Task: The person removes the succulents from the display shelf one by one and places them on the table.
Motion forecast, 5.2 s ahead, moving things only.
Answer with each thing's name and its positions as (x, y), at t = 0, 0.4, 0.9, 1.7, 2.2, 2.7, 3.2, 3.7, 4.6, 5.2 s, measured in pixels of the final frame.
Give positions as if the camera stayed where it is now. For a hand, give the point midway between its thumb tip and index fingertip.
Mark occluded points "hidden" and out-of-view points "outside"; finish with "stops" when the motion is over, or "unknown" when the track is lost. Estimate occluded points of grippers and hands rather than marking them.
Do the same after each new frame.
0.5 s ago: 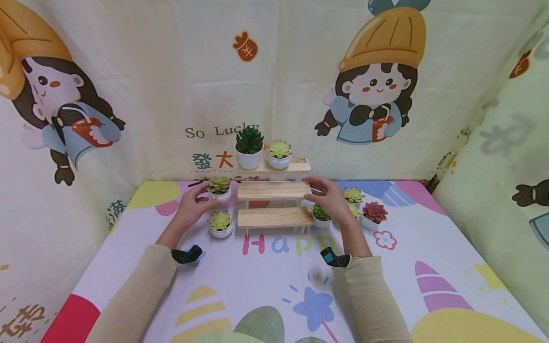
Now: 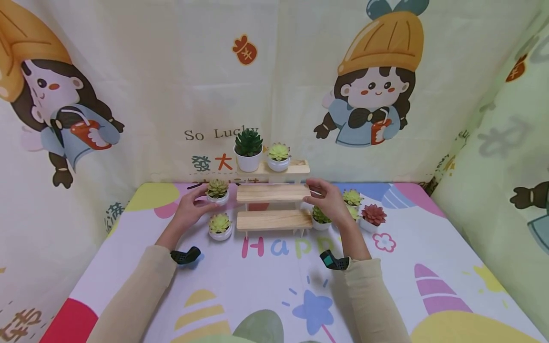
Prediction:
left hand: (214, 194) (212, 196) (213, 201) (213, 206) (212, 206) (210, 201) (214, 192) (219, 186) (227, 174) (230, 166)

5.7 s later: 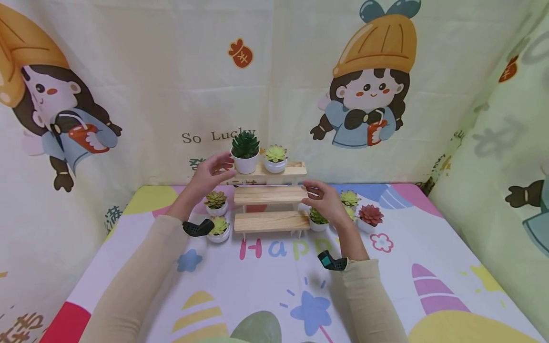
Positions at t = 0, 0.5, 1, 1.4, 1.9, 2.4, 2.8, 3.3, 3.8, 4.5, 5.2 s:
dark green succulent in white pot: (245, 152) (245, 152) (245, 153) (245, 153) (246, 154) (242, 156) (237, 160) (232, 164) (228, 167) (215, 174) (207, 182)
left hand: (232, 162) (237, 158) (240, 153) (242, 151) (244, 152) (239, 155) (235, 159) (229, 164) (224, 167) (211, 175) (202, 181)

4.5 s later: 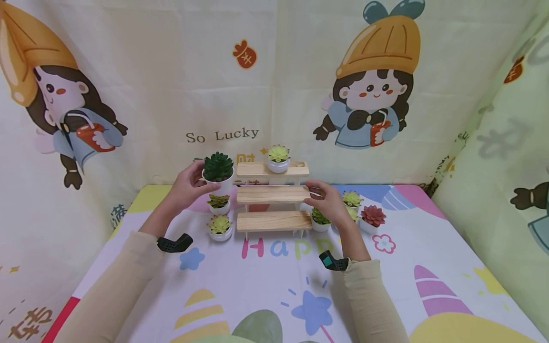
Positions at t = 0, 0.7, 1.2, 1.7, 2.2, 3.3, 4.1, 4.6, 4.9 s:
dark green succulent in white pot: (219, 173) (211, 181) (206, 191) (201, 195) (198, 198) (197, 207) (196, 212) stops
left hand: (215, 174) (206, 180) (201, 190) (196, 197) (194, 198) (190, 208) (189, 213) (185, 206) (186, 200)

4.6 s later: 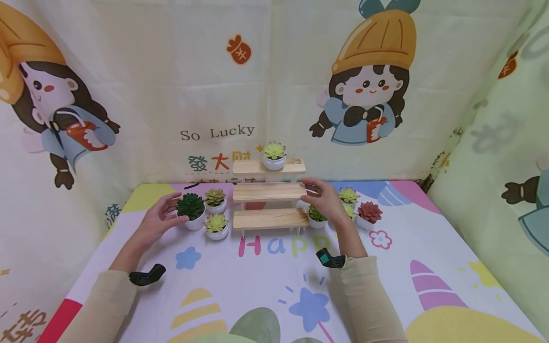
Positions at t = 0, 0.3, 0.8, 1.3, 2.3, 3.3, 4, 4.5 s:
left hand: (180, 205) (181, 199) (185, 192) (188, 184) (202, 174) (227, 167) (243, 162) (252, 157)

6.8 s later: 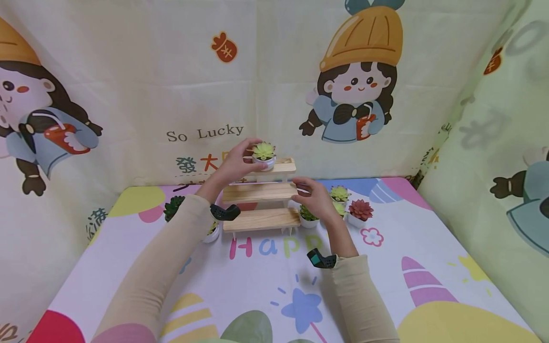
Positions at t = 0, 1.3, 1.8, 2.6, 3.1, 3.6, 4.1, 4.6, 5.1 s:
light green succulent in white pot: (263, 156) (252, 170) (244, 180) (241, 200) (239, 219) (237, 234) (237, 245) (237, 253) (237, 258)
left hand: (264, 152) (251, 167) (244, 179) (241, 200) (238, 219) (237, 234) (237, 246) (238, 255) (238, 260)

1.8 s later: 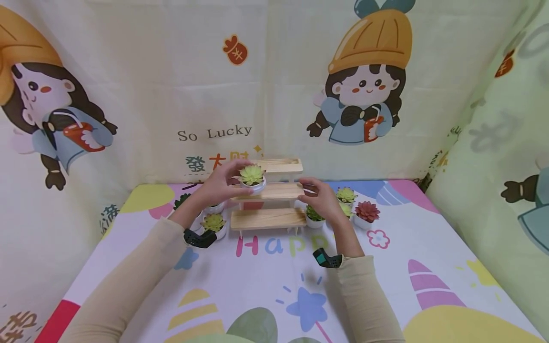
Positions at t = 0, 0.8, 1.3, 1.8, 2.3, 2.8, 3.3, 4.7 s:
light green succulent in white pot: (252, 179) (249, 199) (247, 217) (245, 232) (244, 242) (244, 251) (244, 256) (243, 258)
left hand: (252, 178) (249, 198) (246, 217) (245, 232) (245, 244) (245, 252) (245, 257) (228, 247)

